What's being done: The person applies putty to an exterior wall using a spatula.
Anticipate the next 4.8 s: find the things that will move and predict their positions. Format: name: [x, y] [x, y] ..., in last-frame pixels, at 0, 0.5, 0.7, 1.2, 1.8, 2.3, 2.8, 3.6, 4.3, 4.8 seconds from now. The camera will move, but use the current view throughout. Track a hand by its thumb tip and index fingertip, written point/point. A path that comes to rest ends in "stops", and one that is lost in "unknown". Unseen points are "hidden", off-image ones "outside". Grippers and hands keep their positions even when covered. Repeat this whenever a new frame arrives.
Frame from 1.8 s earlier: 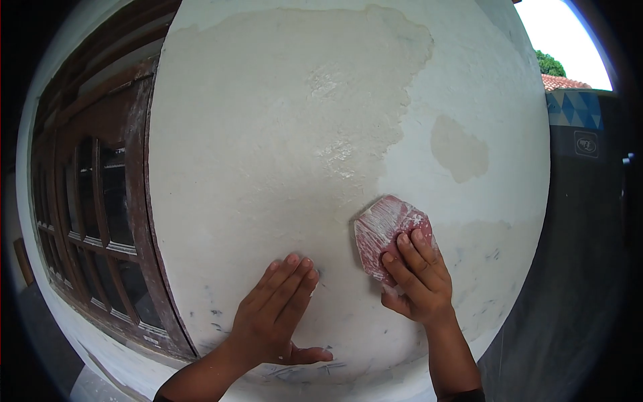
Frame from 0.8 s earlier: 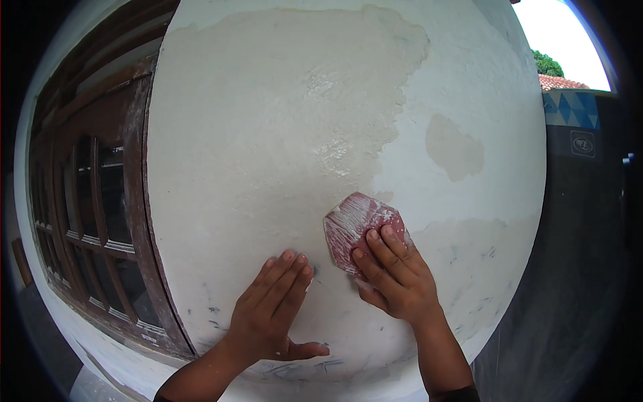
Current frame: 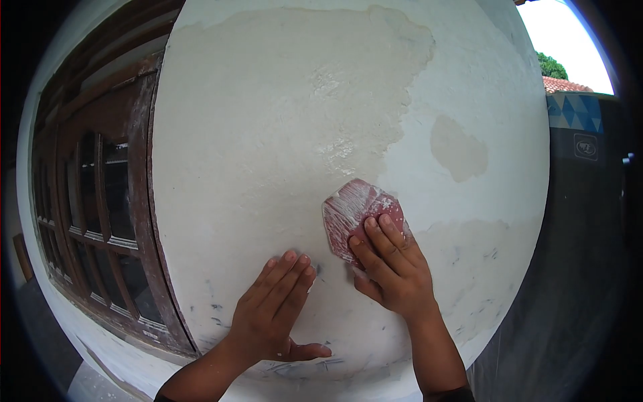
red putty-smeared plastic spatula: [363, 220] [378, 253] [373, 240] [385, 245] [380, 399] outside outside outside outside outside
left hand: [336, 352]/[308, 271] [326, 354]/[297, 275] [330, 349]/[301, 271] [331, 356]/[303, 280] outside/[280, 395] outside outside outside outside outside
right hand: [357, 269]/[353, 241] [369, 293]/[368, 270] [366, 284]/[364, 259] [376, 286]/[377, 262] outside outside outside outside outside outside

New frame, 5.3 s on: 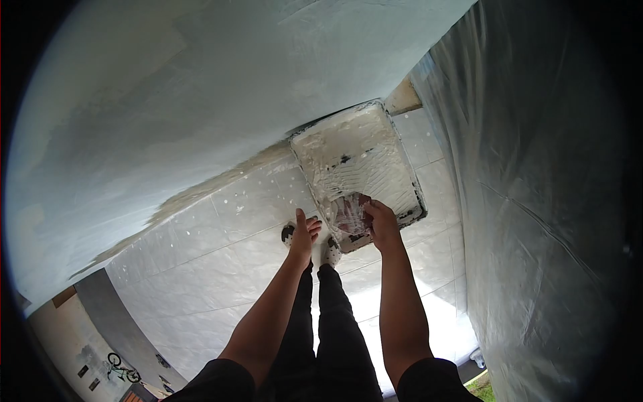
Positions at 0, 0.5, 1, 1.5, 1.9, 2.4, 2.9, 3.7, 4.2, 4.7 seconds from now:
red putty-smeared plastic spatula: [352, 213] [397, 268] hidden hidden hidden hidden hidden hidden hidden hidden
left hand: [296, 209]/[315, 219] [272, 295]/[275, 260] unknown
right hand: [365, 203]/[359, 203] [418, 286]/[413, 253] unknown

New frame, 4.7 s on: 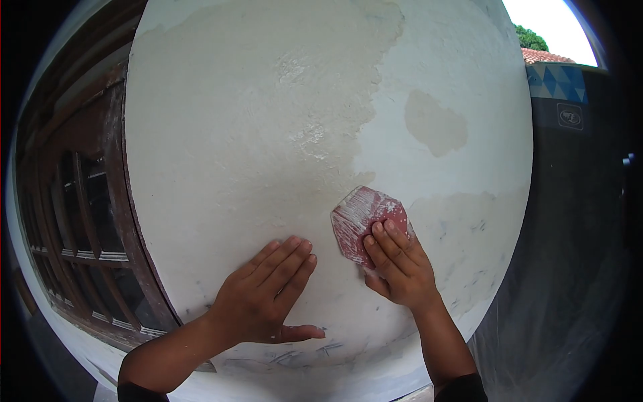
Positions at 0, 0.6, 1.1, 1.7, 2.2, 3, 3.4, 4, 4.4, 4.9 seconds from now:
red putty-smeared plastic spatula: [370, 225] [376, 222] [372, 222] [370, 231] [352, 259] [362, 248] [386, 225] [384, 222] [371, 225] [375, 220]
right hand: [368, 268]/[367, 239] [377, 265]/[378, 238] [375, 263]/[372, 238] [375, 270]/[372, 246] [349, 298]/[350, 273] [354, 283]/[358, 255] [378, 266]/[380, 241] [379, 263]/[379, 239] [374, 265]/[371, 245] [378, 263]/[375, 241]

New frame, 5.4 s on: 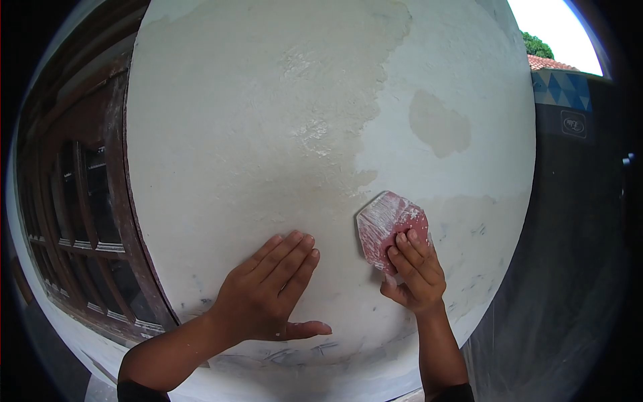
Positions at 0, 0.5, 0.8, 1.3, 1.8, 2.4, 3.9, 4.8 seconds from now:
red putty-smeared plastic spatula: [392, 230] [385, 216] [388, 215] [370, 217] [380, 236] [373, 231] [431, 333] outside
right hand: [385, 268]/[386, 248] [384, 256]/[382, 235] [385, 257]/[386, 236] [369, 261]/[370, 240] [372, 271]/[371, 254] [370, 270]/[367, 254] [448, 359]/[438, 343] outside

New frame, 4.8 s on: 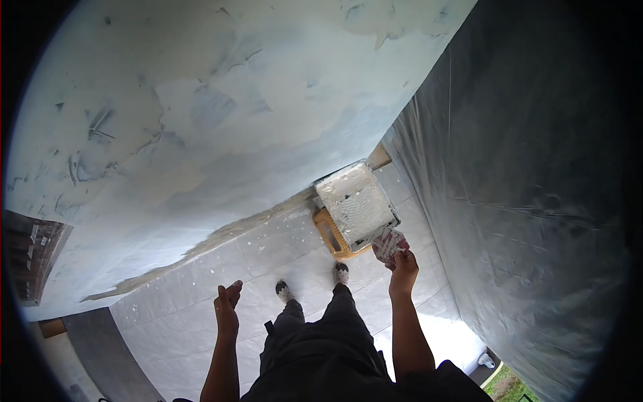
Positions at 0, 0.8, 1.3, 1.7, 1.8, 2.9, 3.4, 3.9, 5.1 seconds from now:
red putty-smeared plastic spatula: [389, 246] [353, 229] [351, 230] [352, 229] [355, 229] [356, 228] [365, 224] [390, 196] hidden
left hand: [217, 286]/[238, 283] [324, 228]/[335, 238] [326, 228]/[338, 238] [325, 228]/[337, 238] [325, 228]/[338, 238] [323, 229]/[339, 239] [318, 236]/[329, 244] [294, 222]/[315, 212] unknown
right hand: [397, 252]/[395, 249] [360, 224]/[359, 222] [358, 224]/[357, 222] [360, 223]/[358, 222] [362, 224]/[361, 223] [363, 221]/[362, 224] [374, 224]/[370, 220] [404, 208]/[392, 183] unknown

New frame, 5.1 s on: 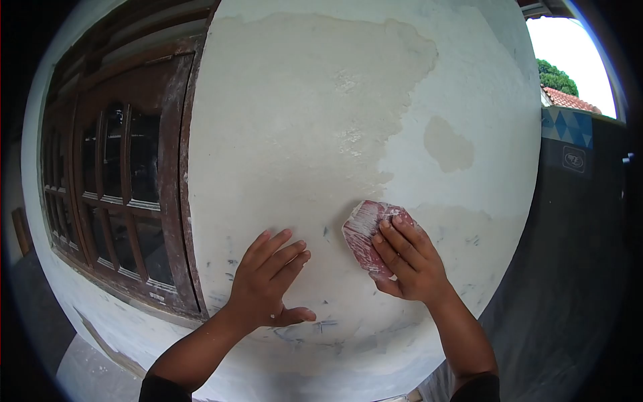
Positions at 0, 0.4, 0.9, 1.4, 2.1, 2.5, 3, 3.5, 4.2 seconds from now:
red putty-smeared plastic spatula: [378, 237] [363, 217] [358, 212] [366, 214] [367, 216] [370, 213] [360, 211] [363, 213] [355, 213]
left hand: [321, 319]/[304, 257] [325, 297]/[303, 236] [322, 294]/[305, 234] unknown
right hand: [375, 270]/[377, 238] [364, 250]/[362, 220] [360, 245]/[356, 218] [365, 247]/[362, 220] [368, 248]/[363, 223] [370, 246]/[366, 220] [361, 245]/[358, 218] [364, 250]/[362, 223] [360, 247]/[355, 222]

